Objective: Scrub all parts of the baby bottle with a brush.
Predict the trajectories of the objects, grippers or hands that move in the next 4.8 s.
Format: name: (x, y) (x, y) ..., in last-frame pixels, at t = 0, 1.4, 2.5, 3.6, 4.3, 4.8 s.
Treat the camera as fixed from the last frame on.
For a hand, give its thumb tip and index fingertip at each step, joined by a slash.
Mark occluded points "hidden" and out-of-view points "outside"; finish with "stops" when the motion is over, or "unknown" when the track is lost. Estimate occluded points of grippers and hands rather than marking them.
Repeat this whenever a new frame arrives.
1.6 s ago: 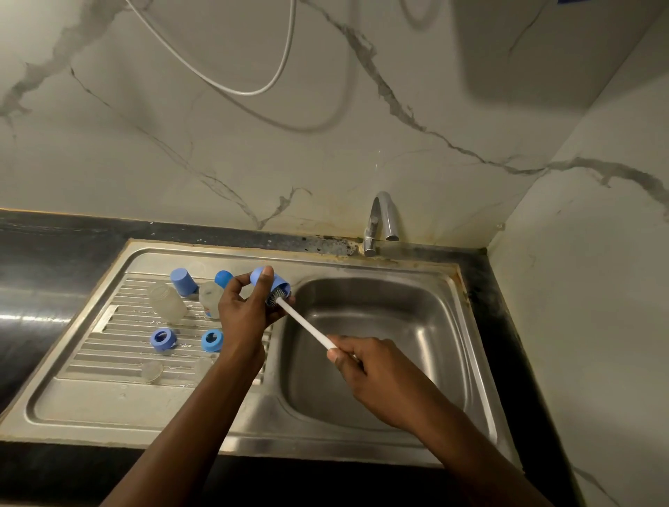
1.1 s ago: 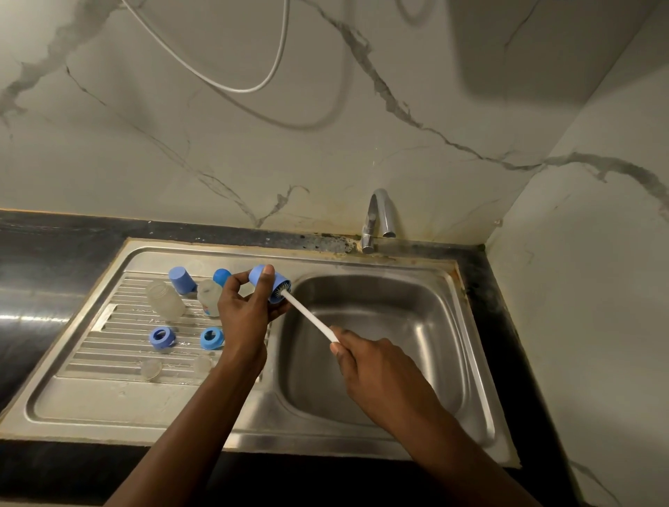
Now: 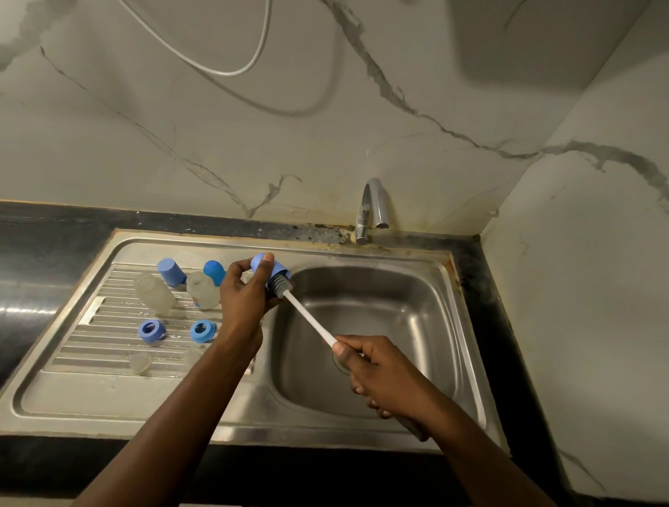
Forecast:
white bottle brush: (318, 326) (377, 318) (324, 319) (294, 304) (300, 313) (294, 283)
light blue bottle cap: (271, 271) (312, 306) (299, 310) stops
clear baby bottle: hidden (237, 290) (237, 290) (264, 286) (249, 265) (267, 269)
left hand: (266, 258)/(259, 260) (316, 313)/(303, 305) (249, 290)/(217, 279) (250, 272)/(260, 265) (235, 256)/(248, 256) (245, 260)/(256, 260)
right hand: (340, 339)/(324, 345) (393, 335)/(384, 322) (344, 343)/(330, 333) (312, 333)/(302, 320) (325, 341)/(310, 338) (312, 307)/(302, 295)

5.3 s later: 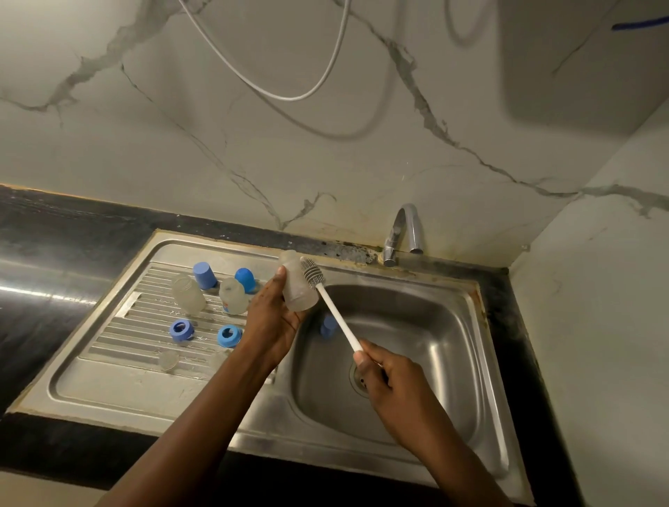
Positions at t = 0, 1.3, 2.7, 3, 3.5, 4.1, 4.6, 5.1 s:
white bottle brush: (343, 324) (344, 315) (338, 298) (340, 315) (346, 305) (345, 316) (346, 305) (341, 314)
clear baby bottle: (298, 281) (304, 278) (304, 283) (292, 274) (307, 277) (298, 272) (312, 281) (292, 270)
left hand: (284, 272)/(290, 273) (293, 276)/(295, 272) (300, 277)/(299, 275) (285, 268)/(289, 267) (298, 272)/(307, 272) (292, 268)/(292, 267) (302, 279)/(306, 279) (281, 269)/(288, 269)
right hand: (359, 352)/(346, 344) (360, 345)/(352, 329) (351, 325)/(343, 316) (356, 342)/(345, 338) (357, 332)/(343, 323) (362, 345)/(351, 330) (360, 333)/(349, 319) (357, 341)/(347, 337)

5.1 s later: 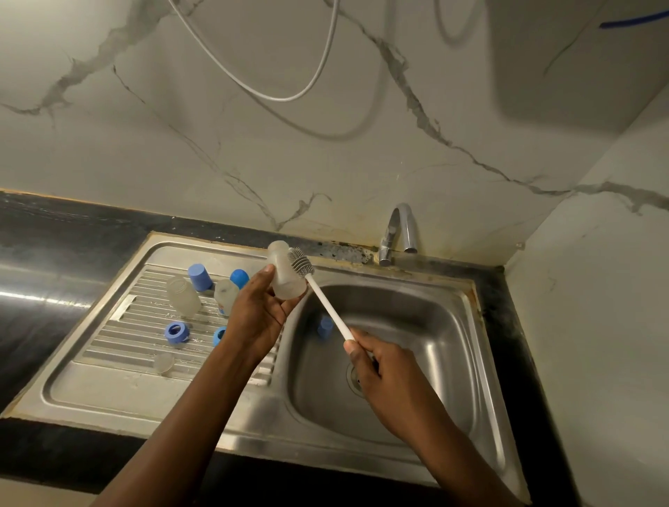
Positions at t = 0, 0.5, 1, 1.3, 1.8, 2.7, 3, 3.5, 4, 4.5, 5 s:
white bottle brush: (334, 314) (335, 314) (328, 309) (334, 328) (330, 305) (332, 320) (328, 303) (330, 325) (327, 300) (328, 319) (336, 316)
clear baby bottle: (286, 271) (293, 275) (289, 276) (278, 274) (291, 280) (289, 282) (293, 283) (275, 274) (295, 281) (284, 278) (286, 276)
left hand: (274, 270)/(282, 270) (285, 273)/(288, 272) (274, 276)/(282, 276) (266, 275)/(279, 276) (280, 278)/(286, 277) (281, 274)/(288, 274) (282, 278)/(288, 277) (265, 273)/(272, 274) (279, 279)/(295, 279) (278, 274)/(286, 274) (280, 274)/(285, 272)
right hand: (350, 341)/(340, 337) (352, 343)/(342, 336) (345, 334)/(335, 327) (354, 356)/(342, 353) (343, 330)/(335, 319) (348, 347)/(341, 355) (342, 329)/(334, 318) (350, 349)/(339, 351) (342, 327)/(334, 313) (346, 346)/(341, 360) (351, 342)/(341, 340)

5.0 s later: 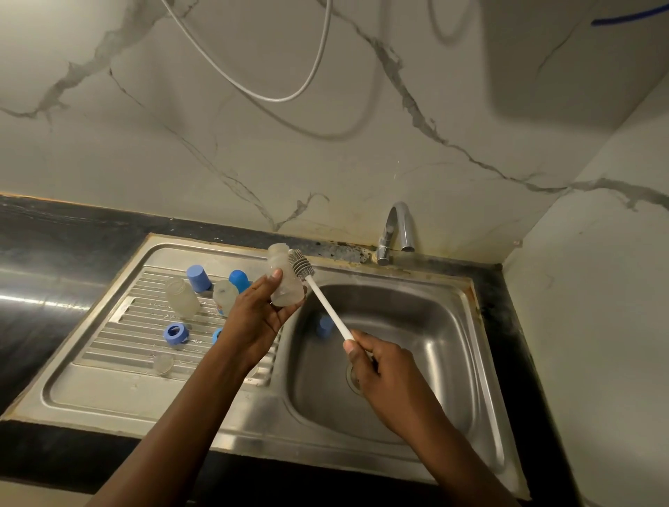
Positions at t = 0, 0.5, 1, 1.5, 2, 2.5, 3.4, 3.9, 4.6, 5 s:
white bottle brush: (334, 315) (336, 312) (335, 307) (331, 296) (344, 307) (342, 307) (338, 301) (341, 303) (338, 307) (340, 301)
clear baby bottle: (284, 276) (272, 276) (277, 287) (307, 308) (287, 287) (277, 280) (278, 285) (280, 279) (283, 290) (295, 294)
left hand: (278, 274)/(284, 272) (268, 273)/(273, 268) (278, 281)/(280, 274) (309, 311)/(310, 289) (296, 295)/(285, 273) (289, 292)/(273, 261) (292, 301)/(281, 263) (282, 278)/(273, 261) (272, 273)/(276, 283) (285, 276)/(286, 286)
right hand: (350, 341)/(340, 339) (356, 336)/(344, 318) (355, 330)/(348, 309) (350, 318)/(346, 299) (363, 330)/(356, 312) (360, 331)/(353, 314) (355, 324)/(350, 309) (358, 329)/(355, 307) (357, 333)/(352, 311) (360, 323)/(355, 302)

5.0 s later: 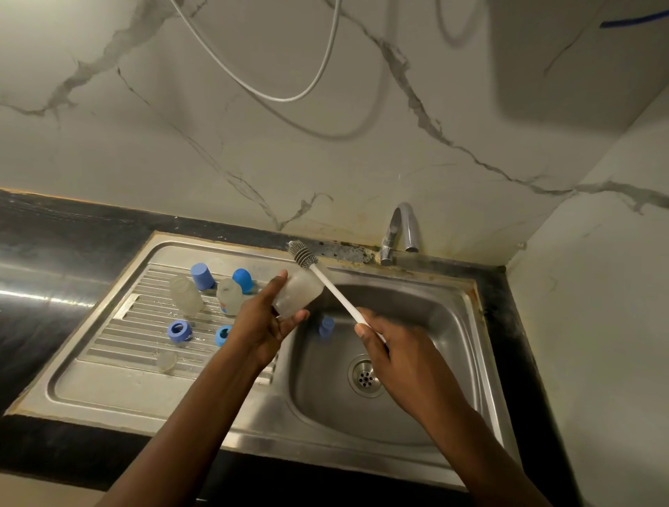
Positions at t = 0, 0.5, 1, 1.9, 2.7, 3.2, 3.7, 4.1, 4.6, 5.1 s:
white bottle brush: (343, 300) (347, 315) (347, 302) (347, 308) (348, 319) (337, 320) (342, 309) (336, 314) (335, 307) (332, 320)
clear baby bottle: (298, 293) (283, 289) (292, 294) (287, 289) (266, 275) (267, 274) (300, 281) (271, 270) (290, 278) (270, 276)
left hand: (288, 275)/(289, 284) (272, 274)/(281, 291) (288, 279)/(295, 292) (271, 280)/(304, 298) (253, 271)/(290, 285) (264, 264)/(294, 271) (291, 272)/(314, 281) (270, 261)/(290, 270) (281, 268)/(304, 281) (268, 264)/(288, 278)
right hand: (362, 323)/(358, 301) (368, 342)/(362, 316) (367, 330)/(361, 310) (366, 335)/(358, 313) (369, 344)/(356, 324) (357, 353)/(345, 330) (356, 341)/(348, 316) (352, 342)/(343, 323) (350, 337)/(340, 318) (349, 349)/(340, 329)

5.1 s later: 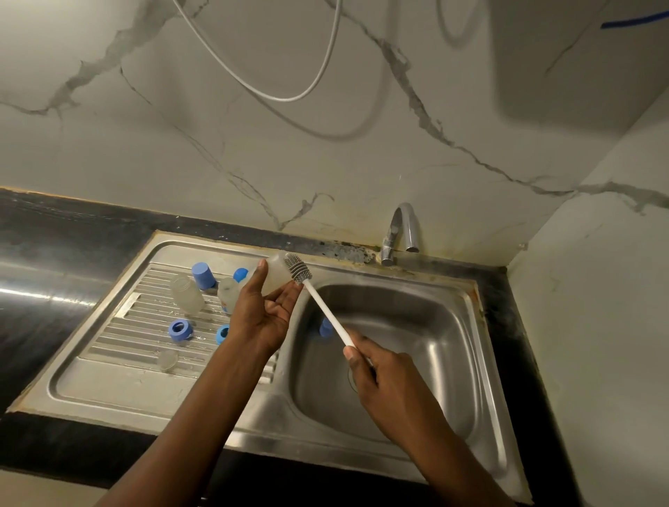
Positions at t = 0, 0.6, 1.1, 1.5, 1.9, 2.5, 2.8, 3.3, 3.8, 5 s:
white bottle brush: (332, 319) (335, 303) (336, 318) (337, 302) (336, 315) (341, 300) (353, 305) (341, 318) (331, 337) (331, 342)
clear baby bottle: (271, 275) (289, 282) (274, 273) (288, 277) (271, 268) (294, 276) (264, 272) (260, 275) (273, 291) (282, 314)
left hand: (269, 263)/(289, 278) (287, 268)/(305, 283) (269, 264)/(290, 280) (280, 268)/(302, 283) (264, 258)/(288, 273) (285, 270)/(306, 282) (288, 277)/(268, 266) (269, 295)/(260, 260) (269, 307)/(281, 270) (274, 327)/(292, 293)
right hand: (350, 348)/(341, 328) (352, 329)/(349, 304) (353, 345)/(349, 322) (350, 327)/(347, 307) (351, 344)/(347, 322) (354, 326)/(345, 312) (372, 332)/(361, 316) (363, 344)/(352, 318) (356, 354)/(348, 345) (360, 361)/(351, 339)

